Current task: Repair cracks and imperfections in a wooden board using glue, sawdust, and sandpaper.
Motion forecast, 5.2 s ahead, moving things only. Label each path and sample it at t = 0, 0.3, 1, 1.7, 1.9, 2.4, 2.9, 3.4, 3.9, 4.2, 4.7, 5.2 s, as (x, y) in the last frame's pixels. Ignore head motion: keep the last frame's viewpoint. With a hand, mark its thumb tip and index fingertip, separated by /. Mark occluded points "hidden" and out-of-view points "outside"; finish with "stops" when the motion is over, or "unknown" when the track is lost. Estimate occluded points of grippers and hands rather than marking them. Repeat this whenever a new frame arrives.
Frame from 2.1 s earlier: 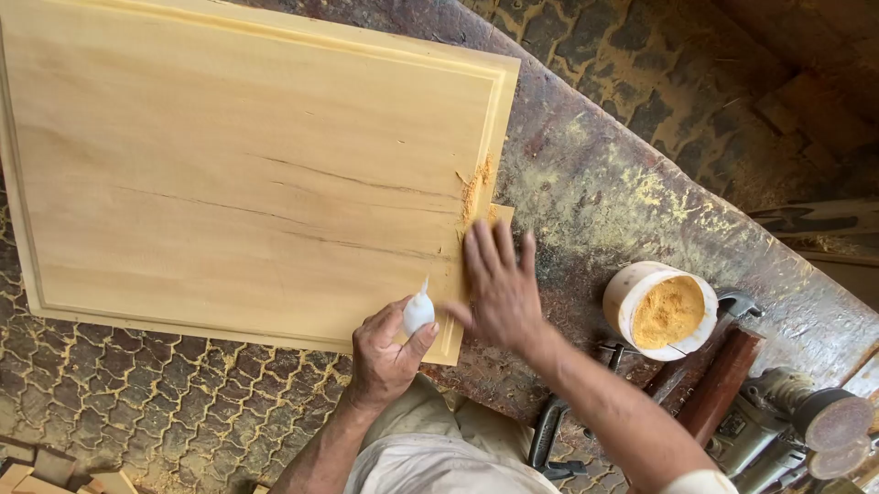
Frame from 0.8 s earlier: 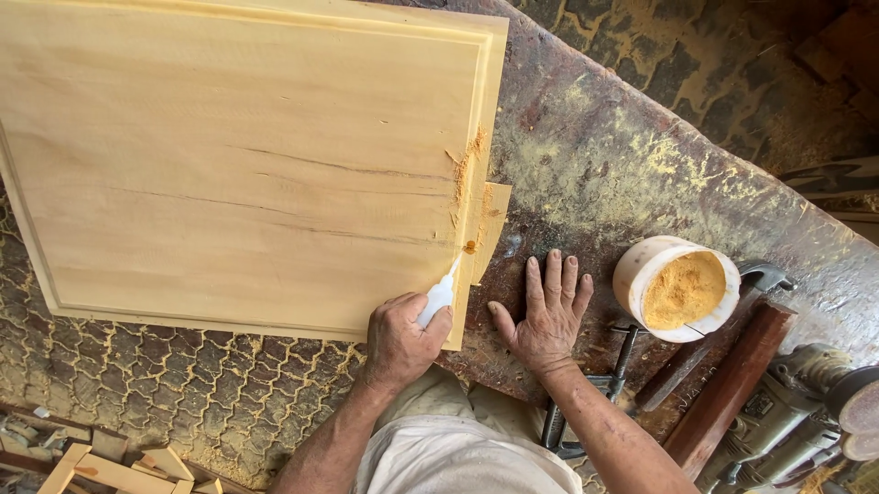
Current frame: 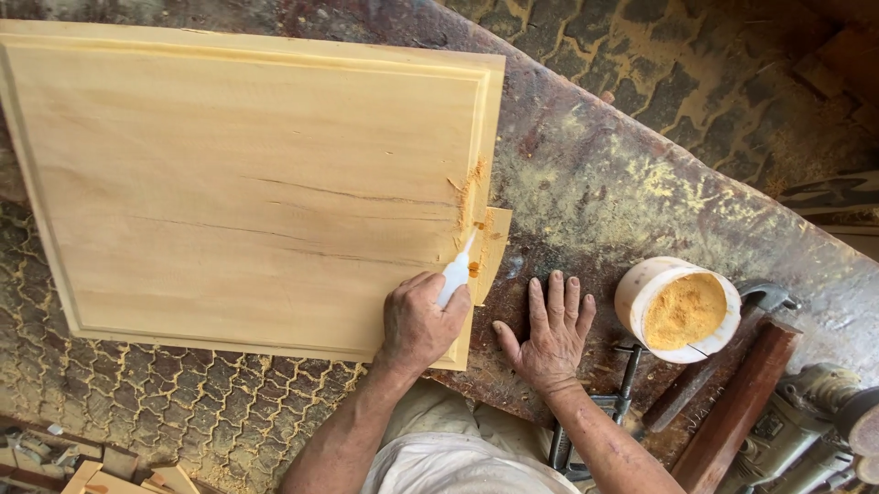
small white glue bottle: (455, 276) (452, 273) (419, 359) (396, 369) (396, 369) (402, 361) (419, 350) (420, 346) (415, 341) (423, 343) (461, 276) (459, 273)
left hand: (461, 286)/(442, 297) (458, 285)/(449, 295) (427, 373)/(417, 374) (405, 379)/(402, 375) (405, 382)/(401, 379) (410, 372)/(405, 369) (428, 362)/(416, 364) (428, 358)/(418, 358) (424, 354)/(416, 349) (430, 353)/(422, 359) (470, 287)/(447, 302) (470, 284)/(446, 301)
right hand: (498, 324)/(537, 281) (497, 325)/(536, 280) (656, 314)/(666, 307) (463, 288)/(477, 264) (432, 324)/(477, 260) (437, 339)/(474, 267) (432, 375)/(461, 303) (443, 349)/(477, 277) (481, 314)/(484, 284) (489, 325)/(498, 319) (509, 292)/(534, 262) (511, 290)/(534, 260)

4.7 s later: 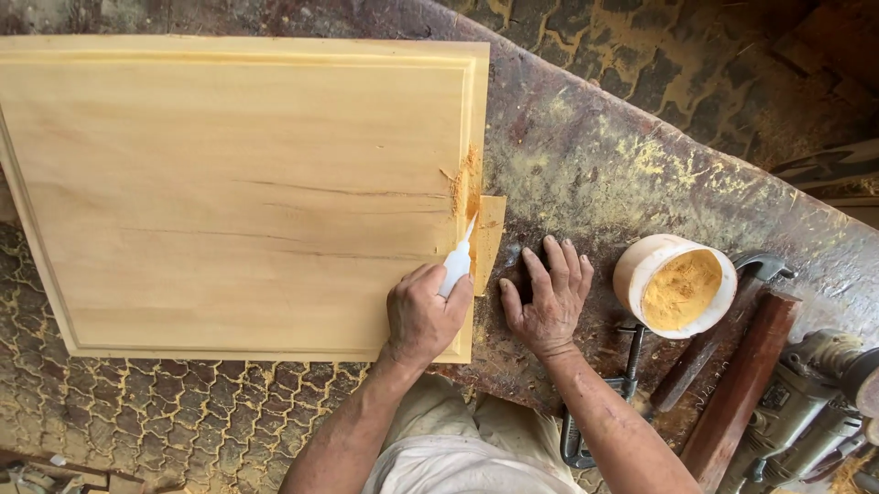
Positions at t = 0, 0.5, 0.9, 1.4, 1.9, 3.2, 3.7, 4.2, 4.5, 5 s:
small white glue bottle: (456, 266) (454, 264) (460, 252) (439, 304) (452, 310) (473, 443) outside (277, 410) (283, 381) (215, 366)
left hand: (466, 277)/(443, 293) (465, 275)/(442, 292) (470, 262)/(450, 279) (448, 314)/(434, 336) (460, 321)/(441, 341) (484, 470)/(475, 431) outside/(316, 492) (290, 432)/(288, 432) (296, 399)/(295, 396) (225, 380)/(227, 374)
right hand: (505, 281)/(528, 249) (507, 279)/(528, 247) (506, 278)/(527, 246) (506, 278)/(527, 246) (506, 279)/(527, 247) (505, 278)/(529, 246) (492, 339)/(509, 308) (661, 295)/(665, 283) (663, 288)/(670, 284) (658, 291)/(659, 294)

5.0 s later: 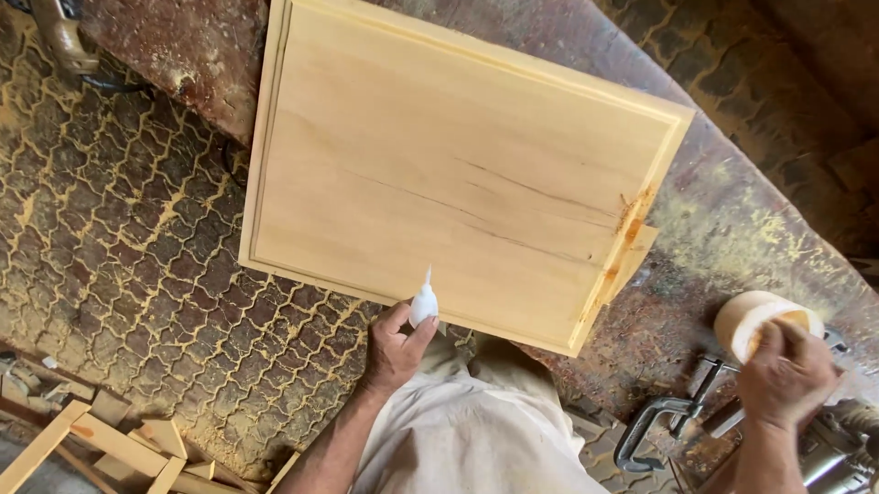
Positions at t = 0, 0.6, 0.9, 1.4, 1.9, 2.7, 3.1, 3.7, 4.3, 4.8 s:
small white glue bottle: (423, 306) (381, 293) (375, 290) (416, 258) (425, 239) (472, 265) (474, 265) (438, 225) (432, 243) (383, 230)
left hand: (434, 319)/(428, 315) (390, 306)/(388, 303) (384, 302)/(381, 296) (417, 272)/(406, 269) (425, 253)/(415, 253) (471, 279)/(463, 278) (472, 280)/(461, 280) (442, 240)/(429, 246) (432, 257)/(424, 258) (385, 243)/(372, 251)
right hand: (764, 334)/(763, 337) (521, 264)/(525, 261) (516, 261)/(521, 256) (547, 264)/(550, 263) (576, 252)/(581, 251) (576, 272)/(582, 271) stops

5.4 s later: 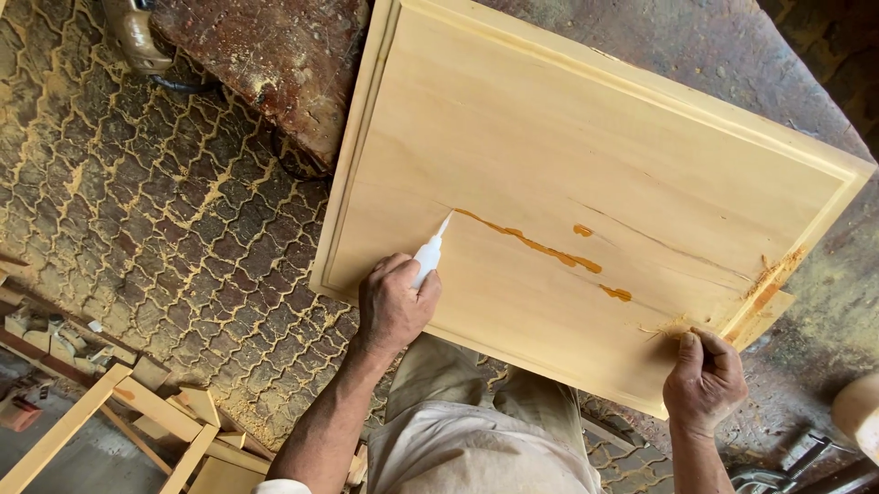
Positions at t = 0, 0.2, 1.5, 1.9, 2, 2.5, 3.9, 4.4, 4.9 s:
small white glue bottle: (427, 257) (415, 256) (557, 318) (618, 342) (627, 344) (601, 298) (554, 253) (700, 322) (717, 311)
left hand: (432, 272)/(418, 283) (420, 269)/(407, 281) (559, 335)/(545, 336) (616, 358)/(605, 354) (621, 358)/(609, 355) (602, 315)/(589, 317) (563, 269)/(547, 281) (696, 341)/(684, 338) (711, 328)/(697, 331)
right hand: (691, 334)/(694, 336) (693, 336)/(696, 336) (701, 356)/(703, 351) (704, 382)/(704, 375) (700, 382)/(700, 375) (669, 374)/(672, 367) stops

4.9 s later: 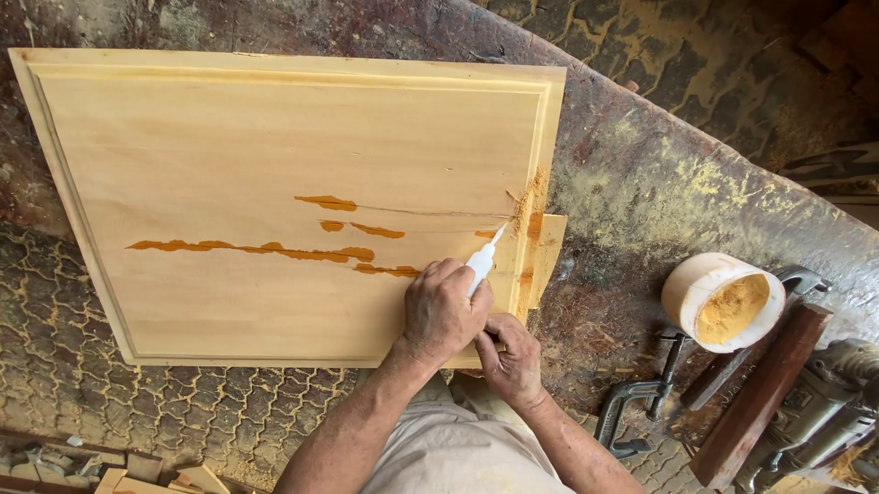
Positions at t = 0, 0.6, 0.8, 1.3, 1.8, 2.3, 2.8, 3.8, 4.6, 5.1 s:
small white glue bottle: (479, 263) (442, 264) (423, 265) (322, 261) (259, 341) (353, 391) (324, 425) (254, 434) (608, 375) (601, 330)
left hand: (478, 282)/(466, 289) (446, 283)/(433, 288) (427, 282)/(415, 286) (328, 273)/(315, 287) (269, 361)/(265, 342) (365, 421)/(367, 391) (339, 445)/(340, 427) (271, 447)/(263, 423) (614, 384)/(618, 374) unknown
right hand: (477, 331)/(478, 323) (475, 330)/(477, 323) (475, 330)/(476, 323) (473, 326)/(475, 320) (456, 296)/(455, 284) (613, 385)/(614, 385) (710, 310)/(719, 306) (299, 386)/(301, 370) outside outside

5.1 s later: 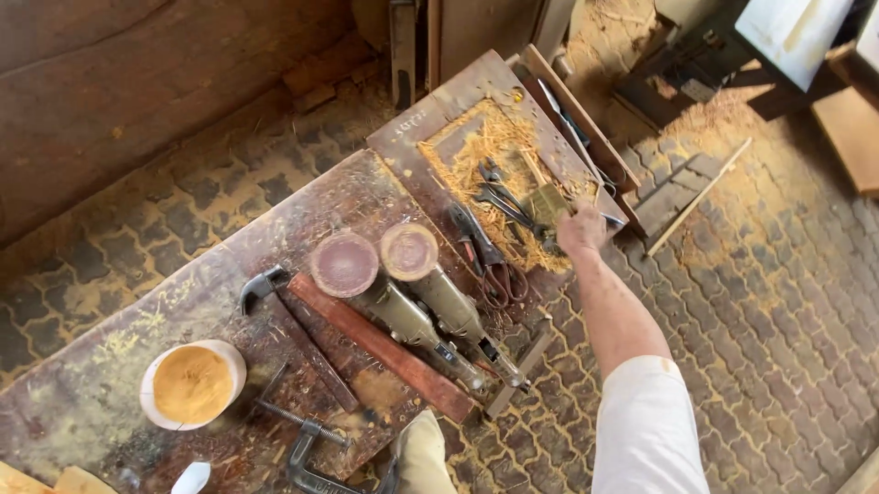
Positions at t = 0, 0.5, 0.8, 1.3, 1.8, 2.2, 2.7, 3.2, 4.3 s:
folded sandpaper piece: (551, 206) (481, 396) outside outside outside outside outside outside outside
right hand: (562, 213)/(575, 207) (513, 400)/(523, 387) outside outside outside outside outside outside outside

